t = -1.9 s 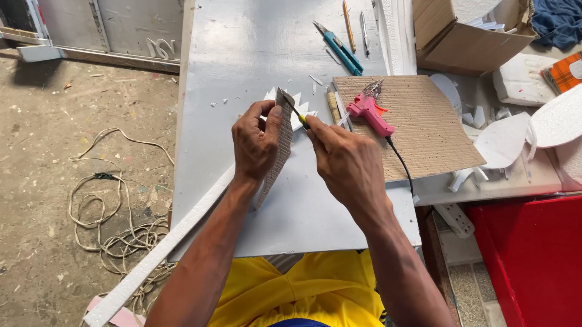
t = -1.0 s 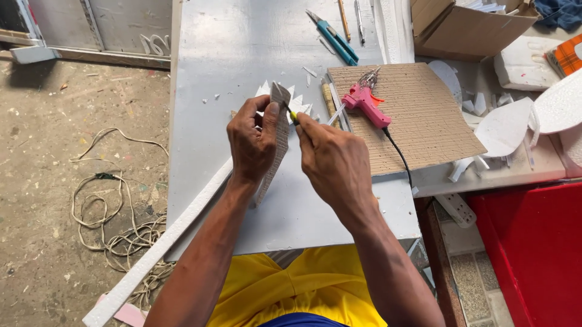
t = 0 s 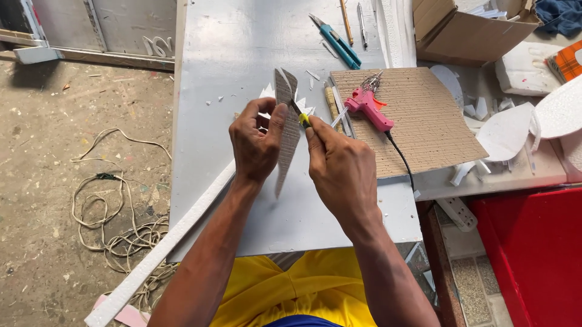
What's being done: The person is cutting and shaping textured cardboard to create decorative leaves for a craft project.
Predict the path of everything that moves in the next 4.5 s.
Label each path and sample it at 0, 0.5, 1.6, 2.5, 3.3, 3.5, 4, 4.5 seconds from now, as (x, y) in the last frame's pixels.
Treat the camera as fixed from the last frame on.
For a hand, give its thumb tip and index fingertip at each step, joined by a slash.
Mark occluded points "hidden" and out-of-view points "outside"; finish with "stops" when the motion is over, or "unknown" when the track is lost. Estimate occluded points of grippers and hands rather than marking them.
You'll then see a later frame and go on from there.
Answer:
yellow utility knife: (304, 120) (302, 127) (311, 133) (331, 124) (306, 108) (320, 105) (314, 122) (329, 139)
textured cardboard leaf piece: (287, 129) (286, 129) (294, 130) (292, 108) (300, 95) (300, 98) (298, 102) (292, 100)
left hand: (286, 105)/(280, 104) (280, 103)/(282, 113) (292, 105)/(291, 116) (289, 102)/(282, 98) (285, 102)/(277, 94) (255, 91)/(277, 89) (290, 105)/(291, 107) (286, 100)/(293, 100)
right hand: (310, 132)/(306, 120) (305, 136)/(300, 125) (317, 148)/(314, 136) (331, 150)/(333, 124) (310, 126)/(308, 108) (333, 124)/(324, 105) (327, 141)/(319, 123) (341, 155)/(333, 139)

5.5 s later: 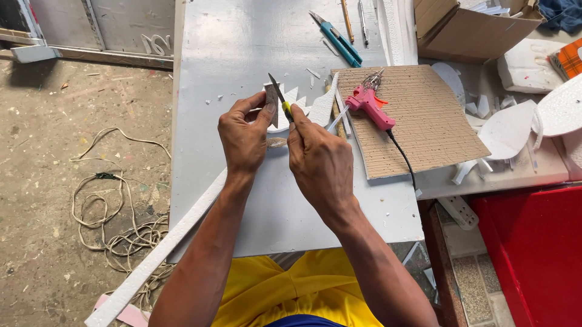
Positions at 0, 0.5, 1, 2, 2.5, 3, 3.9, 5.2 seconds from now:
yellow utility knife: (287, 109) (284, 106) (285, 112) (290, 120) (294, 126) (292, 126) (289, 128) (288, 126)
right hand: (294, 123)/(288, 105) (292, 116)/(287, 102) (294, 125)/(288, 110) (297, 135)/(293, 122) (302, 142)/(298, 129) (300, 140)/(294, 129) (298, 140)/(291, 127) (294, 136)/(289, 124)

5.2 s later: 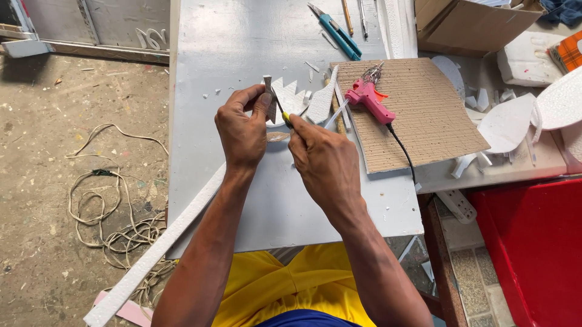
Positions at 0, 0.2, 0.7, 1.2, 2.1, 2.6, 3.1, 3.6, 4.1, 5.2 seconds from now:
yellow utility knife: (286, 119) (284, 123) (286, 117) (286, 127) (309, 150) (354, 116) (331, 122) (332, 132) (332, 156) (332, 156)
textured cardboard leaf piece: (270, 100) (267, 98) (268, 94) (266, 94) (260, 87) (267, 76) (254, 83) (264, 85) (253, 84) (247, 84)
wooden-handled scoring tool: (338, 118) (338, 118) (338, 118) (338, 118) (338, 118) (338, 118) (338, 118) (338, 118) (338, 118) (342, 104)
left hand: (265, 92)/(262, 87) (261, 91)/(258, 85) (267, 95)/(259, 85) (265, 93)/(259, 84) (260, 88)/(233, 61) (264, 89)/(250, 78) (258, 86)/(255, 78) (265, 86)/(261, 81) (255, 84)/(250, 81) (246, 84)/(236, 83)
right hand: (293, 129)/(288, 118) (292, 133)/(284, 121) (293, 127)/(287, 116) (292, 139)/(288, 125) (314, 165)/(311, 154) (361, 129)/(358, 122) (335, 127)/(329, 122) (334, 136)/(327, 133) (336, 126)/(331, 118) (352, 122)/(361, 118)

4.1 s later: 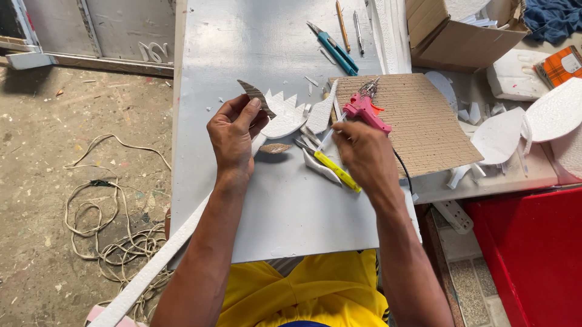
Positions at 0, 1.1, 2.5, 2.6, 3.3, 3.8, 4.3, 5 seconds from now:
textured cardboard leaf piece: (256, 98) (250, 98) (274, 112) (274, 113) (275, 114) (276, 114) stops
long tapered white-backed cardboard offcut: (321, 112) (326, 110) (333, 113) stops
wooden-handled scoring tool: (334, 116) (350, 115) (299, 111) (296, 113) (287, 110) stops
left hand: (258, 98)/(253, 95) (249, 98)/(240, 97) (269, 105)/(265, 97) (269, 105)/(266, 97) (272, 107)/(268, 98) (272, 106)/(268, 98) (274, 106)/(270, 98) (277, 109)/(273, 99)
right hand: (335, 138)/(330, 130) (350, 134)/(359, 131) (299, 113)/(294, 103) (295, 113)/(290, 108) (293, 117)/(281, 101) (291, 118)/(279, 102) stops

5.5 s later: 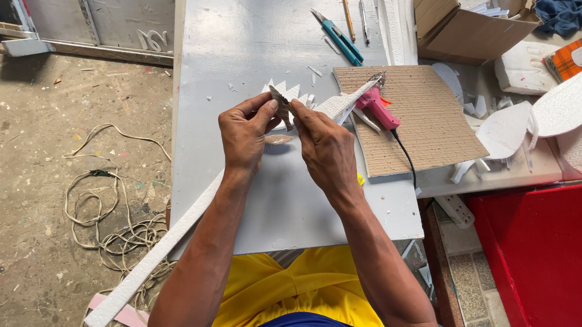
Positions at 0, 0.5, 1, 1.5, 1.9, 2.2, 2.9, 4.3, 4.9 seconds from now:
textured cardboard leaf piece: (281, 105) (277, 102) (276, 102) (272, 95) (272, 96) (272, 96) (273, 97) (280, 99) (268, 94)
left hand: (280, 100)/(274, 90) (275, 99)/(269, 89) (272, 94)/(267, 86) (274, 96)/(269, 85) (275, 96)/(269, 85) (275, 96)/(269, 86) (274, 98)/(269, 87) (276, 96)/(270, 87) (266, 94)/(262, 84)
right hand: (296, 116)/(288, 100) (295, 122)/(289, 106) (304, 119)/(302, 98) (292, 126)/(283, 103) (294, 127)/(284, 102) (294, 127)/(284, 103) (295, 135)/(288, 109) (275, 118)/(292, 118) (291, 133)/(292, 112)

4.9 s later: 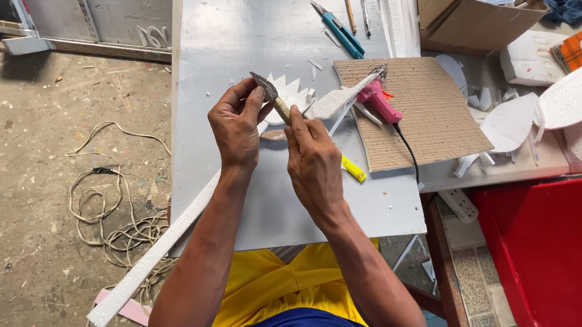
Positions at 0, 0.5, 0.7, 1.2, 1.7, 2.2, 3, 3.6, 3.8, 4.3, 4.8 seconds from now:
textured cardboard leaf piece: (266, 88) (264, 88) (263, 87) (264, 87) (263, 87) (261, 86) (271, 94) (275, 83) (284, 81) stops
wooden-handled scoring tool: (284, 111) (281, 111) (281, 110) (279, 111) (280, 111) (281, 114) (308, 103) (306, 104) (301, 113) (292, 114) (288, 116)
left hand: (263, 88)/(260, 78) (263, 88)/(260, 79) (262, 87)/(258, 78) (262, 88)/(258, 78) (262, 87)/(259, 78) (257, 85)/(254, 77) (265, 90)/(255, 70) (271, 89)/(261, 81) (276, 95)/(268, 93) stops
right hand: (290, 128)/(291, 106) (286, 127)/(287, 106) (285, 126)/(286, 105) (284, 126)/(283, 107) (286, 125)/(284, 107) (287, 130)/(287, 112) (293, 110)/(303, 104) (302, 112)/(305, 103) (303, 119)/(298, 113) (292, 118)/(288, 108) (289, 120)/(284, 108)

